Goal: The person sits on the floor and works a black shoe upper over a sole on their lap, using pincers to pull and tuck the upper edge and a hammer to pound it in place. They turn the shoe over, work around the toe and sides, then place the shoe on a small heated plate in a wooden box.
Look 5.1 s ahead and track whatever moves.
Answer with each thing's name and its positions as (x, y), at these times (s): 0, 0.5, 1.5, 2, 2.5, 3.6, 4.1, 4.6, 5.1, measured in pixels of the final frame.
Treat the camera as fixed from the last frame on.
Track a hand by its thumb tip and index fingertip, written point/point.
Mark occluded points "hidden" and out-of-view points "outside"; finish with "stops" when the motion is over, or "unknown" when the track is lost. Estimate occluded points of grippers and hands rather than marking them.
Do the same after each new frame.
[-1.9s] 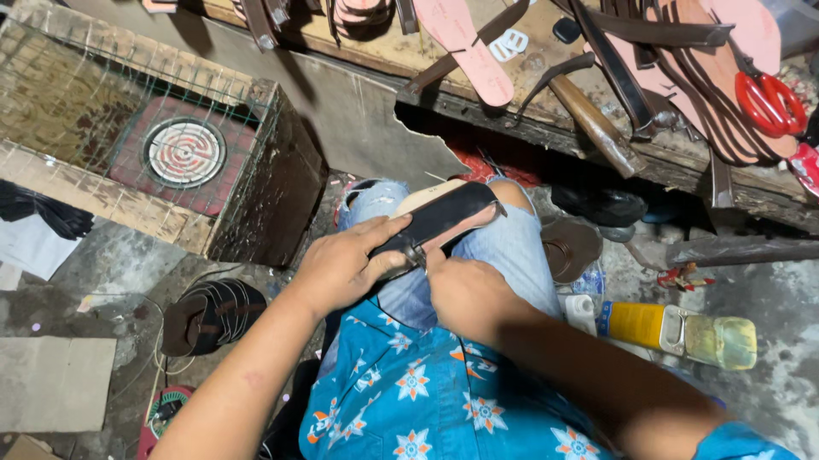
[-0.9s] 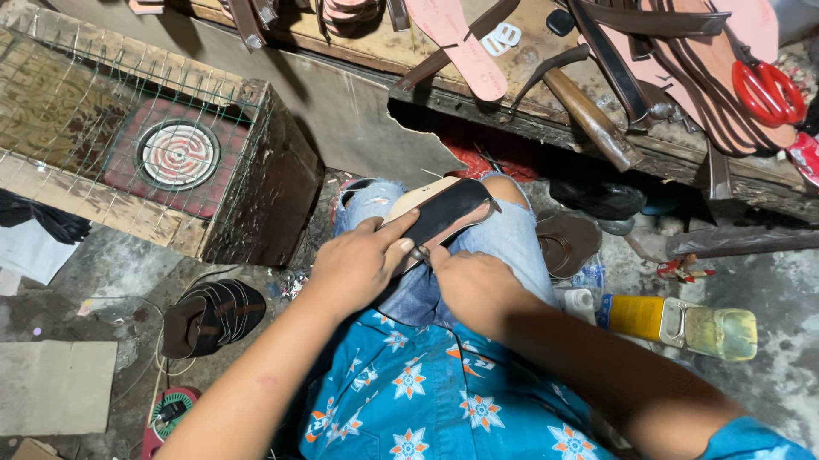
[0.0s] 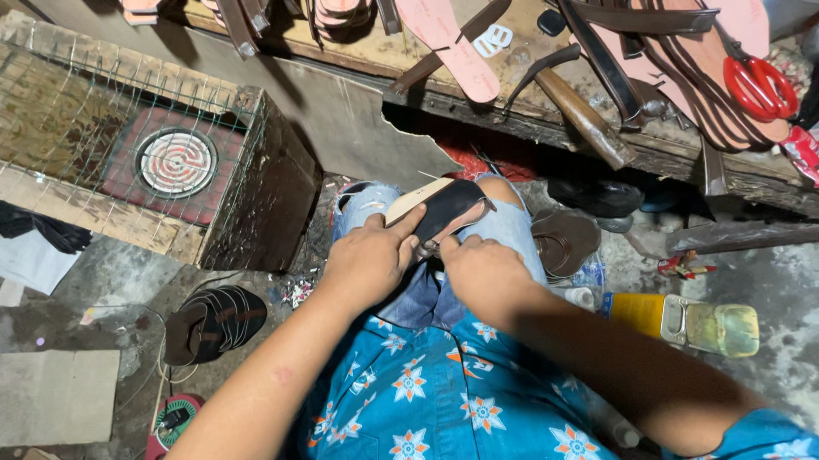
black shoe upper on a wooden last with pink insole: (435, 217) (437, 216) (437, 212) (439, 209) (442, 207) (426, 222) (419, 236) (412, 245) (421, 240)
metal pincers with gray handles: (433, 252) (439, 249) (448, 240) (451, 235) (464, 232) (506, 315) stops
wooden-handled cobbler hammer: (572, 106) (572, 106) (572, 106) (572, 106) (572, 106) (570, 97) (529, 199) (505, 253) (433, 260)
left hand: (415, 243)/(422, 206) (421, 239)/(424, 199) (427, 238)/(420, 195) (431, 230)/(414, 193) (437, 227)/(415, 206) (402, 274)/(376, 220) (381, 258)/(390, 236) (383, 262)/(392, 241) (384, 268)/(391, 247)
right hand: (466, 269)/(463, 253) (463, 274)/(464, 264) (477, 261)/(477, 251) (478, 253)/(477, 239) (475, 251)/(483, 231) (565, 152)/(594, 106) (535, 247)/(537, 229) (485, 279)/(490, 253) (442, 290)/(453, 266)

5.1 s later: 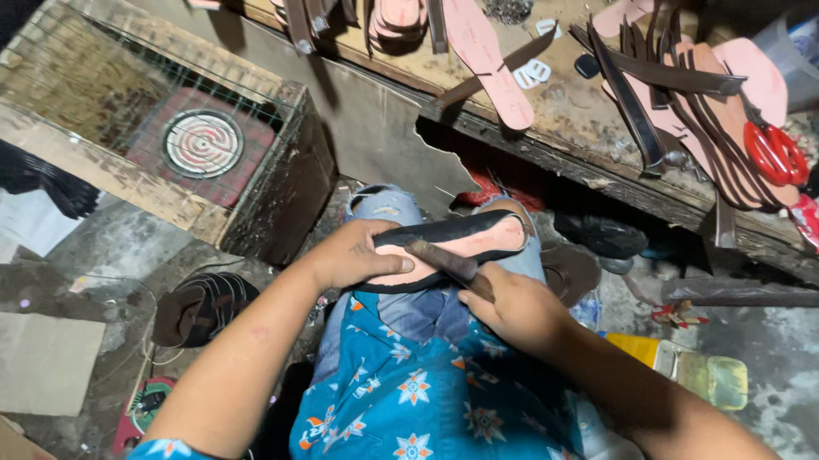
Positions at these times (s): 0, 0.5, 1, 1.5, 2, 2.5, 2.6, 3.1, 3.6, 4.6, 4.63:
black shoe upper on a wooden last with pink insole: (445, 247) (430, 253) (434, 242) (450, 226) (444, 224) (453, 225) stops
wooden-handled cobbler hammer: (458, 267) (487, 249) (499, 251) (529, 233) (469, 248) (451, 250) (484, 242) (611, 165) (594, 136) (607, 147) (607, 147)
left hand: (406, 269)/(414, 250) (403, 268)/(409, 251) (407, 258)/(412, 245) (399, 255)/(412, 208) (400, 265)/(403, 216) (400, 260)/(397, 213) (402, 258)/(398, 211) (426, 243)/(400, 215) (408, 242)/(401, 208) (414, 260)/(405, 210) (414, 259)/(405, 209)
right hand: (462, 298)/(475, 276) (485, 294)/(488, 258) (496, 282)/(516, 268) (532, 269)/(541, 229) (484, 289)/(483, 240) (467, 293)/(462, 257) (487, 280)/(489, 241) (608, 200)/(619, 158) (592, 167)/(603, 130) (424, 238)/(428, 218) (423, 239)/(428, 218)

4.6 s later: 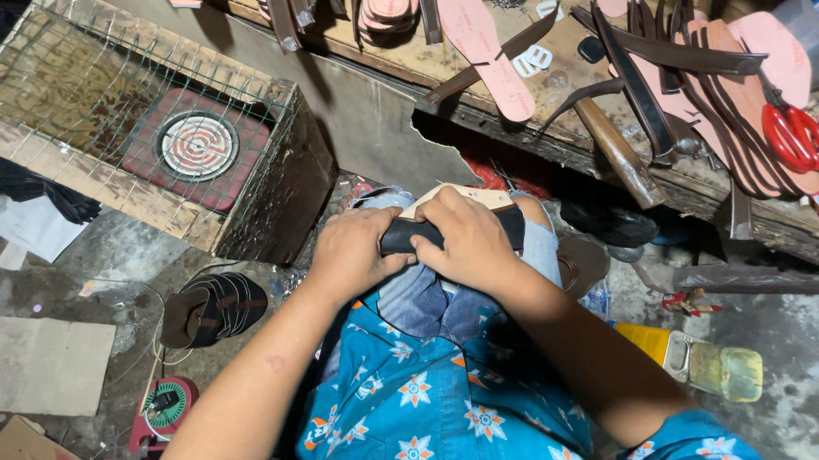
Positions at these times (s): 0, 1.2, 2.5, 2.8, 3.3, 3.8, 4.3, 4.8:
black shoe upper on a wooden last with pink insole: (448, 222) (446, 223) (393, 262) (385, 295) (383, 298) (379, 295) stops
left hand: (411, 263)/(400, 212) (406, 263)/(398, 214) (405, 253)/(362, 200) (408, 293)/(389, 228) (406, 293)/(395, 229) (403, 290)/(391, 229) stops
right hand: (419, 243)/(423, 222) (416, 247)/(423, 221) (416, 274)/(410, 273) (429, 273)/(443, 216) (428, 251)/(422, 218) (420, 257)/(420, 219) stops

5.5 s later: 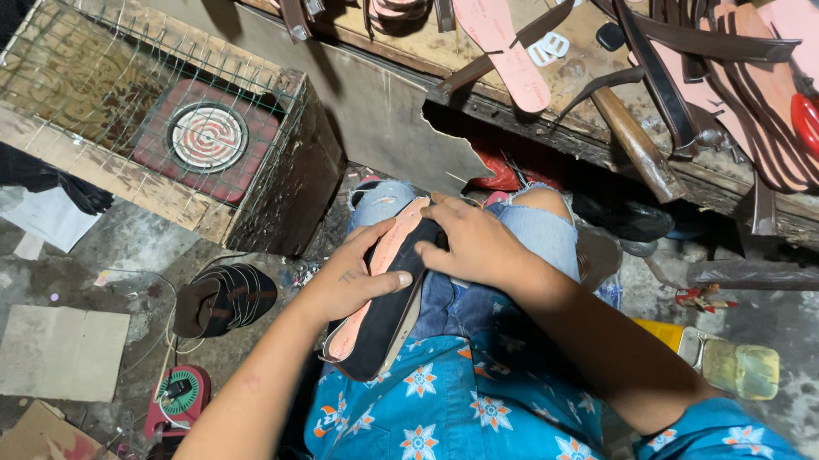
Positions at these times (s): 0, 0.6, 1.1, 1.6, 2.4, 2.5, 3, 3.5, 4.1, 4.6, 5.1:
black shoe upper on a wooden last with pink insole: (383, 287) (383, 289) (381, 289) (406, 301) (376, 274) (373, 274) (384, 267) (388, 271) (396, 282) (385, 279) (396, 276)
metal pincers with gray handles: hidden hidden hidden hidden hidden hidden (550, 321) (470, 332) (491, 336) (487, 291) (578, 270)
left hand: (406, 282)/(395, 221) (405, 284)/(393, 221) (402, 285)/(392, 223) (400, 300)/(405, 240) (306, 169)/(355, 191) (307, 169)/(348, 187) (347, 141)/(369, 170) (434, 165)/(415, 201) (433, 197)/(417, 226) (404, 184)/(397, 212) (350, 173)/(374, 186)
right hand: (423, 251)/(427, 211) (425, 247)/(427, 211) (425, 249)/(423, 214) (461, 230)/(450, 217) (459, 340)/(461, 316) (493, 340)/(504, 306) (526, 353)/(534, 305) (475, 324)/(423, 312) (488, 317)/(450, 329) (494, 322)/(472, 303) (590, 280)/(602, 252)

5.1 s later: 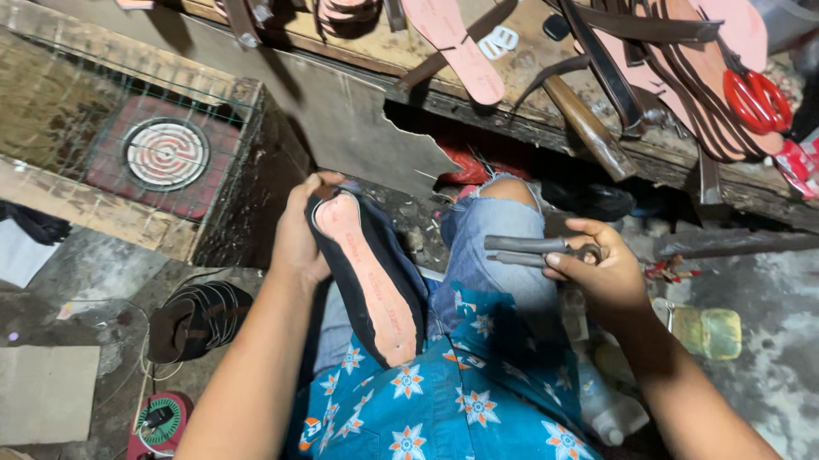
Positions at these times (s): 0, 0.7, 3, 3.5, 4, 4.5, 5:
black shoe upper on a wooden last with pink insole: (366, 275) (390, 269) (360, 219) (382, 188) (372, 210) (375, 221) (362, 208)
metal pincers with gray handles: (544, 252) (434, 211) hidden (462, 266) (428, 275) (446, 280) (412, 257)
left hand: (310, 175)/(335, 186) (363, 163)/(383, 181) (309, 152)/(333, 158) (366, 98)/(381, 115) (370, 128)/(374, 148) (381, 149)/(374, 168) (353, 131)/(356, 152)
right hand: (556, 260)/(565, 233) (434, 232)/(433, 223) (486, 285)/(491, 260) (465, 302)/(435, 277) (439, 273)/(387, 261) (446, 280)/(410, 277) (410, 266)/(385, 254)

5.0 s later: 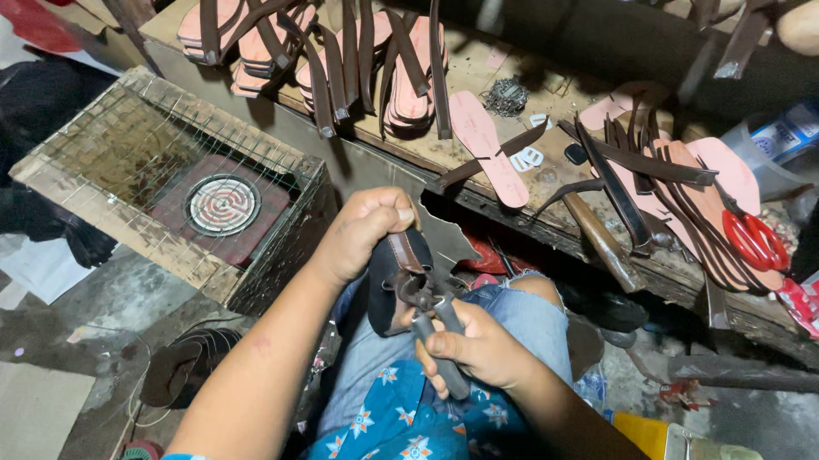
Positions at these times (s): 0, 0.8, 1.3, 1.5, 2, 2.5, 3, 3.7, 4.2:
black shoe upper on a wooden last with pink insole: (398, 279) (383, 269) (388, 275) (402, 269) (449, 290) (448, 291) (444, 279) (64, 338) (188, 269)
metal pincers with gray handles: (435, 330) (505, 274) (548, 196) (495, 276) (522, 298) (522, 307) (569, 288) (531, 289) (517, 293)
left hand: (403, 214)/(402, 231) (365, 192)/(376, 206) (375, 203)/(385, 218) (394, 201)/(396, 219) (445, 250)/(432, 261) (444, 251)/(432, 248) (415, 339)/(433, 284) (133, 320)/(115, 332) (218, 300)/(156, 290)
right hand: (433, 337)/(409, 323) (495, 274)/(484, 263) (524, 200)/(534, 184) (467, 280)/(477, 255) (486, 294)/(508, 271) (479, 310)/(508, 288) (526, 291)/(536, 272) (518, 295)/(536, 278) (505, 298)/(522, 281)

